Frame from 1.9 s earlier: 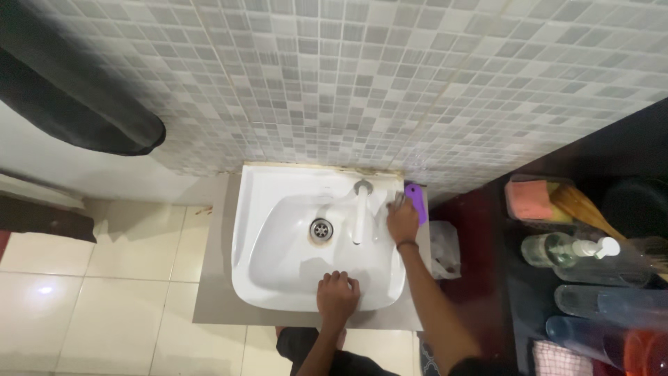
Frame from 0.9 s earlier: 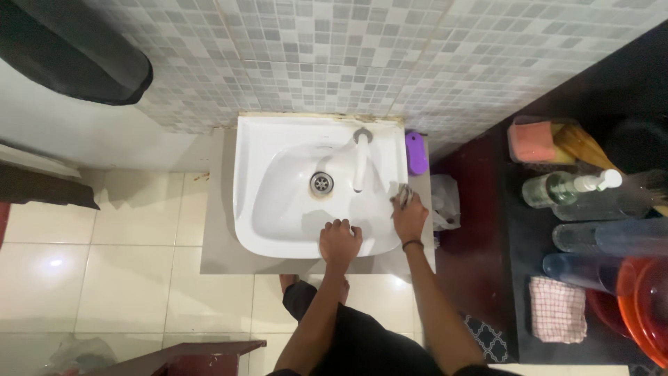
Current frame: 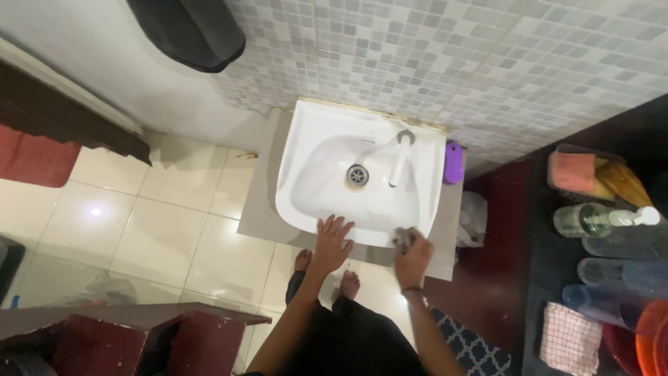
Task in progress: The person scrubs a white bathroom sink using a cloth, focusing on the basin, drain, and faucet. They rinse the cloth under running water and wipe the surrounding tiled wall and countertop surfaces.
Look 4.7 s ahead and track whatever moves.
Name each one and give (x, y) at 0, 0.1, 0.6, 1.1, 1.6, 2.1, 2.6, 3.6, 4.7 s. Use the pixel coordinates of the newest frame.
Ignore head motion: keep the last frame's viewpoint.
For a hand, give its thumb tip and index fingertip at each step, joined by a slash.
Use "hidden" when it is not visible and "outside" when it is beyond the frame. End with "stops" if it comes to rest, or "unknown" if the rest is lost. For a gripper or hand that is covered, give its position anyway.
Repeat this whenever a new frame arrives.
small grey cloth: (403, 239) (379, 241) (411, 242) (289, 209) (286, 160) (299, 119) (271, 197) (283, 165) (277, 162)
left hand: (350, 243)/(352, 224) (351, 244)/(353, 224) (302, 235)/(309, 213) (276, 211)/(282, 200) (266, 197)/(266, 180) (257, 193)/(255, 191) (258, 199)/(260, 198) (265, 204)/(259, 194) (288, 202)/(272, 178)
right hand: (398, 243)/(409, 232) (376, 249)/(383, 234) (407, 248)/(416, 233) (299, 219)/(300, 201) (290, 165)/(289, 154) (303, 122)/(303, 114) (279, 204)/(270, 189) (292, 173)/(286, 156) (286, 173)/(273, 157)

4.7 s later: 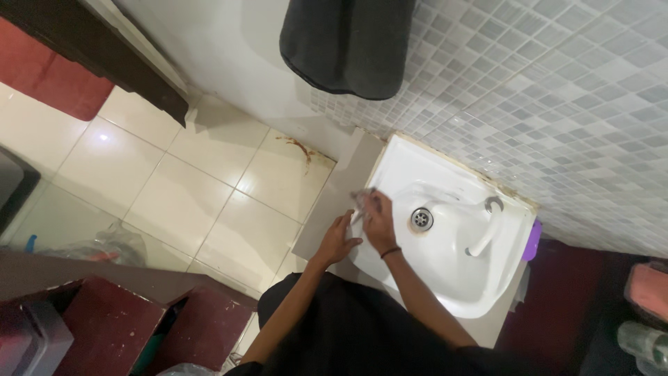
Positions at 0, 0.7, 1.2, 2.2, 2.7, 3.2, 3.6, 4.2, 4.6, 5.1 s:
small grey cloth: (364, 201) (356, 201) (371, 177) (392, 170) (440, 179) (396, 162) (372, 202) (385, 185) (338, 246) (367, 279)
left hand: (360, 241)/(350, 211) (357, 239)/(346, 207) (359, 240)/(349, 207) (359, 240)/(350, 207) (358, 241)/(349, 209) (358, 241)/(349, 208) (360, 249)/(348, 212) (341, 259)/(340, 232) (321, 249)/(329, 234) (334, 261)/(347, 247)
right hand: (369, 214)/(363, 196) (362, 204)/(358, 187) (374, 193)/(382, 165) (395, 187)/(395, 163) (429, 194)/(444, 175) (399, 178)/(403, 153) (383, 216)/(374, 194) (390, 201)/(393, 174) (352, 256)/(348, 233) (373, 294)/(375, 272)

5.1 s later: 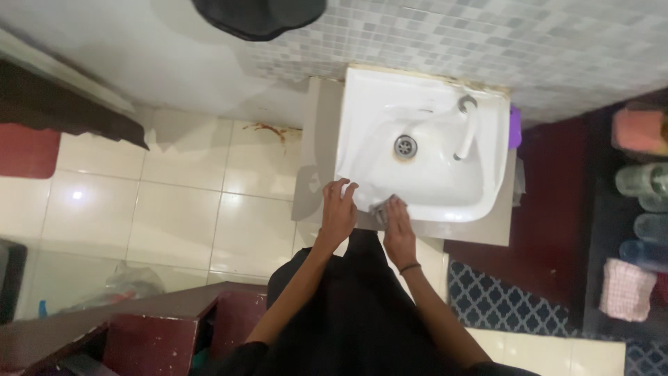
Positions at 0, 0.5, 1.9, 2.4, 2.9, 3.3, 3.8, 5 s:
small grey cloth: (384, 211) (376, 217) (403, 183) (405, 180) (397, 181) (366, 181) (372, 170) (365, 183)
left hand: (348, 203)/(356, 184) (353, 216)/(367, 195) (354, 213)/(370, 193) (354, 209)/(369, 192) (354, 210)/(369, 192) (354, 207)/(362, 185) (359, 210)/(363, 187) (364, 172)/(360, 172)
right hand: (395, 223)/(389, 201) (389, 232)/(382, 208) (398, 186)/(404, 183) (398, 185)/(407, 175) (393, 189)/(399, 179) (369, 187)/(368, 180) (371, 173)/(379, 156) (367, 190)/(368, 170)

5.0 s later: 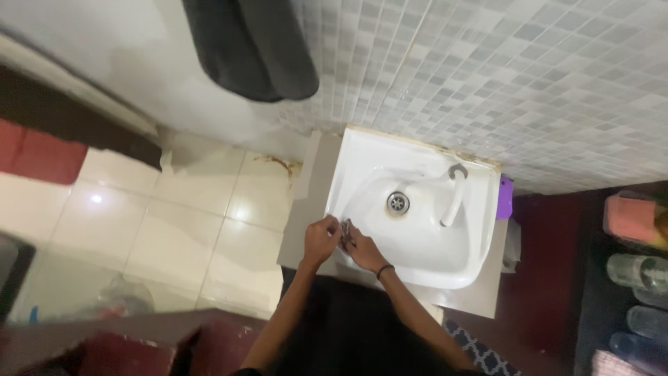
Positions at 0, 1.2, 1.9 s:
small grey cloth: (345, 234) (348, 211) (352, 208)
right hand: (346, 241)/(350, 221) (343, 223)/(358, 199) (348, 218)/(358, 200)

